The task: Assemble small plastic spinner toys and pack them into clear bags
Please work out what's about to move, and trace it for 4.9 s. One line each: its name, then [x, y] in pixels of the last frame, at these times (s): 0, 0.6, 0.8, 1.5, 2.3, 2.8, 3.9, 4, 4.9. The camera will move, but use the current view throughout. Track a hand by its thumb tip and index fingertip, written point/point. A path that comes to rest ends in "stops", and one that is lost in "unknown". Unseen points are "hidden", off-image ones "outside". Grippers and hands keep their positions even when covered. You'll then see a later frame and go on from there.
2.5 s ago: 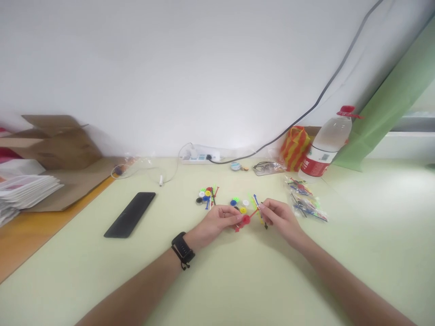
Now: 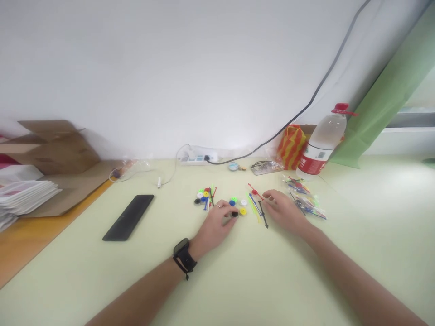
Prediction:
black plastic disc: [235, 214] [238, 224] [239, 228] [241, 228] [240, 225] [238, 219] [238, 216] [239, 217] [240, 224]
black plastic stick: [263, 214] [264, 213] [268, 210] [247, 213] [249, 215] [251, 213] [243, 215] [243, 217] [237, 225]
blue plastic stick: [256, 205] [256, 205] [256, 205] [247, 205] [242, 200] stops
left hand: [236, 219]/[242, 213] [243, 230]/[243, 224] [245, 234]/[246, 230] [247, 235]/[249, 231] [245, 231]/[247, 230] [242, 223]/[244, 221] [246, 221]/[248, 213] [246, 222]/[248, 215] [245, 229]/[251, 224]
right hand: [266, 204]/[263, 200] [267, 211]/[271, 217] [272, 209]/[274, 214] [254, 216]/[249, 214] [253, 216]/[249, 219] [258, 215]/[258, 220] [250, 226]/[242, 216] [251, 225]/[244, 215] [254, 219]/[247, 214]

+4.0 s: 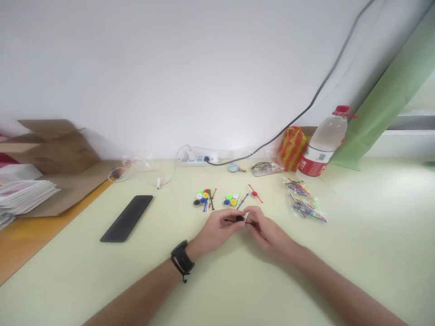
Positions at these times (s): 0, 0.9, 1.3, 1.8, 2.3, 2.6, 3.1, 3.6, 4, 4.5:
black plastic stick: [243, 219] [238, 226] [243, 225] [243, 218] [244, 216] [244, 216] [245, 220] stops
left hand: [246, 224]/[248, 217] [245, 230]/[251, 226] [246, 230]/[250, 224] [243, 220]/[241, 212] [242, 219]/[241, 212] [241, 219]/[240, 211] [244, 223]/[242, 215] stops
right hand: [252, 227]/[244, 217] [254, 220]/[247, 215] [253, 217]/[247, 213] [257, 213]/[251, 196] [253, 216]/[249, 198] [254, 216]/[258, 189] [250, 217]/[254, 221] [250, 217]/[247, 217] [250, 216]/[258, 227] [249, 218]/[247, 211]

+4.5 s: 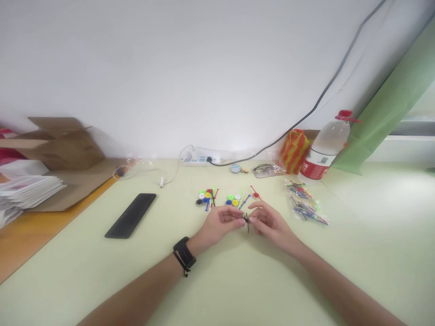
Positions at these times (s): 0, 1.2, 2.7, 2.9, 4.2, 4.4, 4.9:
red plastic spinner toy: [256, 195] [256, 195] [256, 195] [256, 195] [260, 200] stops
right hand: [251, 219]/[249, 211] [249, 220]/[250, 220] [250, 221]/[251, 221] [252, 219]/[253, 196] [262, 206]/[268, 215] [262, 205]/[268, 213] [259, 213]/[261, 219]

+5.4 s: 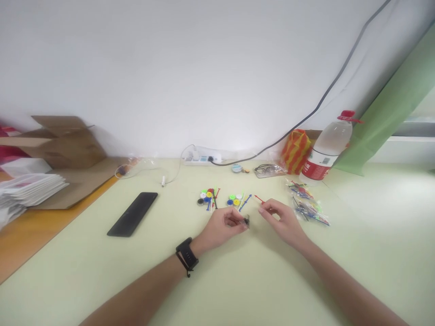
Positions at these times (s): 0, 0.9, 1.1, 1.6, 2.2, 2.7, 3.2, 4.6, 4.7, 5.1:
black plastic disc: [246, 221] [256, 224] [260, 219] [269, 206] stops
black plastic stick: [248, 223] [251, 225] [257, 215] [272, 207] stops
blue plastic disc: [230, 202] hidden hidden [232, 207] [238, 220] [237, 221] [236, 221] [234, 216] stops
blue plastic stick: [245, 202] [245, 202] [245, 202] [245, 202] [249, 202] [251, 212] [252, 219] [251, 211] stops
left hand: [250, 229]/[243, 224] [235, 216]/[243, 210] [234, 217]/[241, 204] [236, 220]/[245, 211] [242, 226]/[248, 222] [241, 226]/[249, 219] [241, 226]/[242, 223] [241, 221]/[242, 219] stops
right hand: [260, 209]/[263, 215] [254, 227]/[250, 228] [261, 218]/[256, 219] [253, 227]/[244, 221] [250, 223]/[243, 207] [256, 219]/[247, 214] [257, 219]/[250, 220] [259, 215]/[259, 218] stops

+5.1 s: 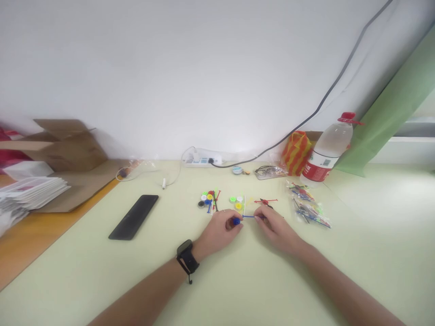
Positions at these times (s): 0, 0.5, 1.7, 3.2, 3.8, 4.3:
blue plastic disc: [236, 221] [236, 221] [238, 217] [243, 227] [244, 218] [245, 219]
blue plastic stick: [251, 216] [251, 217] [244, 215] [241, 228] [247, 222] [246, 220]
left hand: [241, 226]/[243, 224] [241, 226]/[243, 225] [248, 226]/[247, 218] [249, 231]/[253, 228] [246, 222]/[246, 216] [246, 223]/[244, 217]
right hand: [259, 219]/[257, 222] [259, 218]/[256, 222] [257, 219]/[251, 215] [253, 223]/[251, 223] [260, 216]/[256, 196] [254, 219]/[258, 227]

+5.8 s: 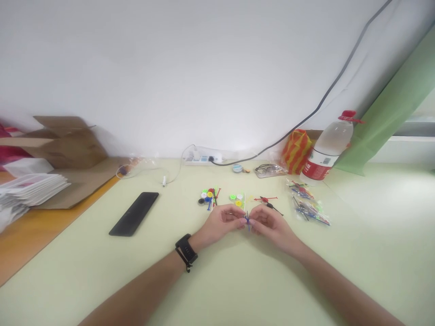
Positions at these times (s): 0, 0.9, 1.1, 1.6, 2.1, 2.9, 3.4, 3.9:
right hand: [251, 220]/[250, 218] [250, 221]/[253, 222] [250, 222]/[250, 222] [253, 220]/[261, 235] [250, 222]/[253, 222] [255, 217]/[260, 228] [250, 220]/[254, 221] [253, 217]/[252, 202]

